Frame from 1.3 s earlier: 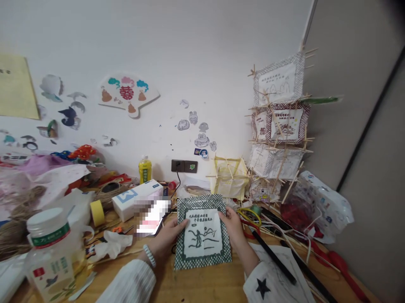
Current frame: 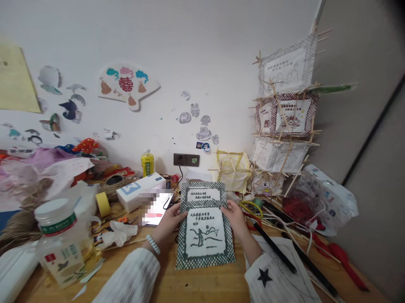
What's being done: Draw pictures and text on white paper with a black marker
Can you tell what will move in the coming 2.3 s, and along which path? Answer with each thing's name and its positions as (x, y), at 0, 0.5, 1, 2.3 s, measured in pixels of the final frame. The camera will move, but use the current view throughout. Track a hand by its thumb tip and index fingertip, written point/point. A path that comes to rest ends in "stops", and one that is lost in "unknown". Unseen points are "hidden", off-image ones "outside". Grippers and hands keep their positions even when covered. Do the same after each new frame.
green-bordered paper with pagoda drawing: (204, 212) (204, 213) (203, 217) (193, 204)
green-bordered paper with willow drawing: (205, 235) (205, 233) (209, 229) (238, 209)
left hand: (190, 210)/(191, 205) (188, 209)/(191, 207) (188, 208)/(190, 207) (180, 204)/(180, 198)
right hand: (219, 207)/(221, 203) (221, 206)/(221, 203) (226, 205)/(223, 202) (253, 198)/(253, 196)

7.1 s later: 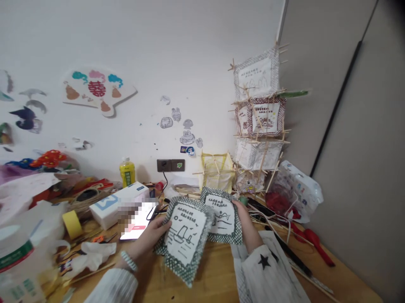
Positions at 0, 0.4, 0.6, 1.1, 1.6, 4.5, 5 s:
green-bordered paper with pagoda drawing: (184, 234) (181, 224) (180, 222) (182, 226) (174, 228) (176, 217) (176, 217)
green-bordered paper with willow drawing: (221, 216) (221, 215) (222, 213) (206, 222) (189, 232) (196, 208) (196, 208)
black marker: hidden hidden hidden hidden (259, 243) (259, 243) (228, 211)

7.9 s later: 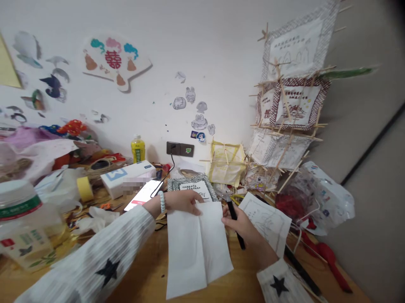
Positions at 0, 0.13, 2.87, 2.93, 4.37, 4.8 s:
green-bordered paper with willow drawing: (196, 193) (196, 193) (205, 185) (209, 182) (187, 195) (187, 195)
blank white paper sheet: (197, 247) (199, 249) (203, 244) (203, 244) (200, 252) (197, 270)
black marker: (236, 225) (237, 222) (223, 200) (229, 200) (217, 258) (215, 214)
right hand: (221, 219)/(224, 214) (224, 217)/(225, 211) (222, 188)/(224, 187) (227, 186)/(229, 186) (208, 242)/(200, 226) (197, 211)/(194, 219)

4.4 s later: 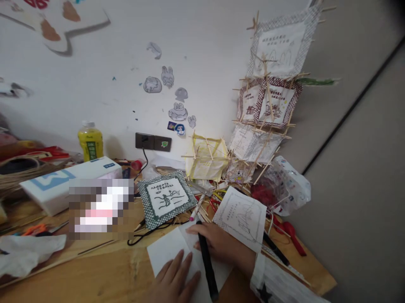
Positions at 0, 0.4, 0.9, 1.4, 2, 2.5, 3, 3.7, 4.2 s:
blank white paper sheet: (189, 263) (186, 283) (188, 271) stops
black marker: (207, 263) (204, 216) (213, 219) (206, 226) (206, 232) (206, 232) (206, 233) (205, 232) (209, 229)
right hand: (196, 247)/(186, 232) (184, 217)/(179, 225) (181, 238)/(187, 239) (177, 246)/(182, 248) (176, 252)/(183, 257) (177, 253)/(183, 259) (177, 254)/(183, 258) (178, 253)/(184, 258) (181, 248)/(188, 253)

